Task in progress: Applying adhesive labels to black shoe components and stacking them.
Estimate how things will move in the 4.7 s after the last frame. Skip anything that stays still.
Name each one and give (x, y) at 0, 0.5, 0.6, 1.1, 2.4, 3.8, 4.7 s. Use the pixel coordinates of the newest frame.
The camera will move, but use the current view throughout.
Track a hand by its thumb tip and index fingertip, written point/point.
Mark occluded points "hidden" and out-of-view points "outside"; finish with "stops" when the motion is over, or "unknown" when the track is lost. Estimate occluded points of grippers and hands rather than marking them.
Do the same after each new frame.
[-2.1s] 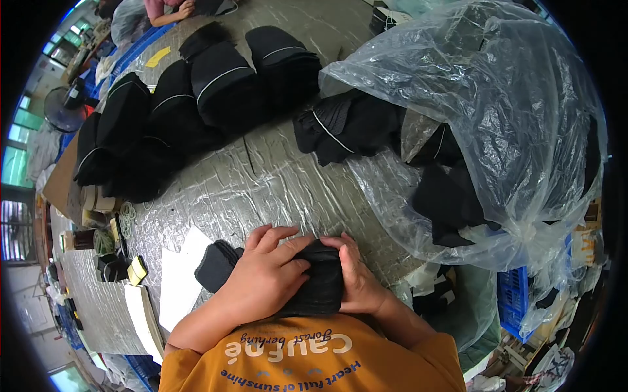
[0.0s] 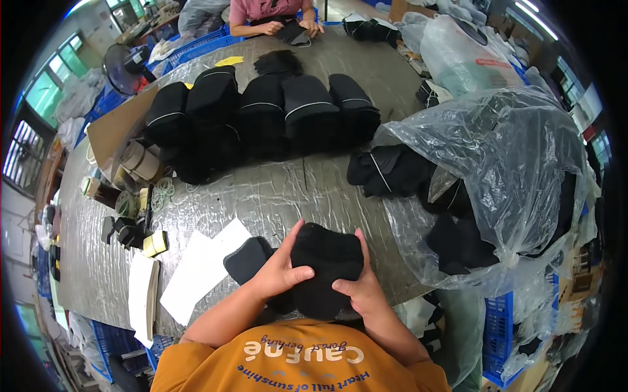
neat stack of black shoe components: (326, 267) (308, 267) (308, 266) (324, 262) (359, 230) (313, 251) (269, 82)
white rubber band: hidden hidden hidden hidden (291, 234) (320, 234) (266, 59)
left hand: (315, 274)/(301, 221) (283, 273)/(298, 228) (281, 270)/(300, 231) (322, 263)/(302, 217) (259, 238)/(274, 240) (304, 227)/(279, 200) (255, 224)/(252, 207)
right hand: (330, 285)/(355, 233) (315, 302)/(358, 233) (316, 298)/(355, 233) (335, 269)/(344, 235) (356, 229)/(335, 189) (313, 239)/(326, 210) (276, 67)/(279, 79)

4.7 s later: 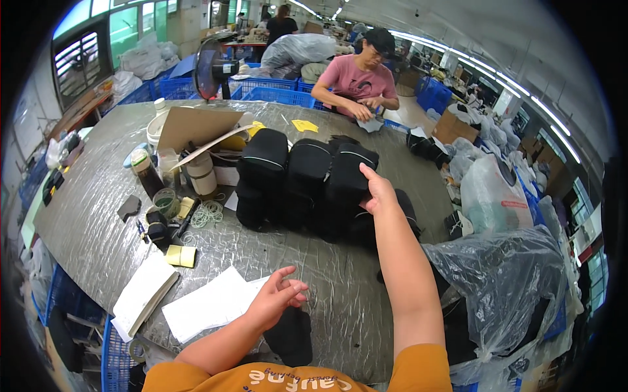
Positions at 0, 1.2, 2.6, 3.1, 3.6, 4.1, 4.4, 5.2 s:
uneven bundle of black shoe components: (408, 275) (408, 275) (373, 307) (375, 310) (359, 335) (344, 343) (344, 337) (391, 296)
white rubber band: (405, 275) (405, 275) (375, 333) (382, 330) (373, 320) (364, 310) (352, 292) (322, 247)
left hand: (296, 286)/(291, 270) (354, 317)/(356, 308) (358, 331)/(357, 328) (363, 333)/(366, 327) (356, 314)/(349, 318) (362, 295)/(360, 297) (326, 263)/(329, 272) (336, 278)/(331, 259)
right hand: (358, 163)/(352, 172) (447, 313)/(451, 314) (357, 335)/(392, 302) (367, 335)/(392, 306) (372, 346)/(377, 318) (351, 354)/(361, 320) (353, 354)/(361, 326) (392, 313)/(424, 303)

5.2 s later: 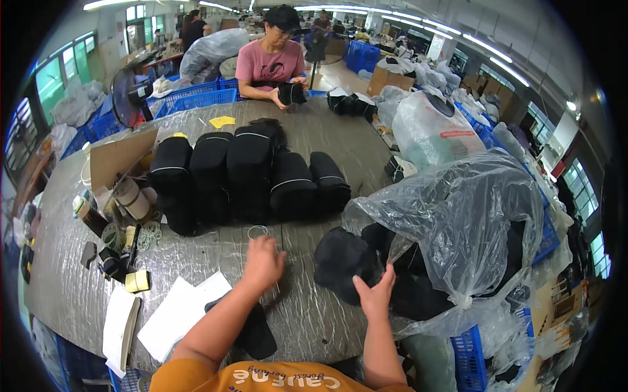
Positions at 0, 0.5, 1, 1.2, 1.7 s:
left hand: (284, 259)/(275, 242) (338, 271)/(319, 240) (335, 273)/(322, 246) (331, 271)/(319, 249) (320, 281)/(318, 244)
right hand: (354, 280)/(387, 261) (341, 283)/(379, 267) (339, 285)/(378, 271) (337, 286)/(377, 270) (340, 299)/(373, 278)

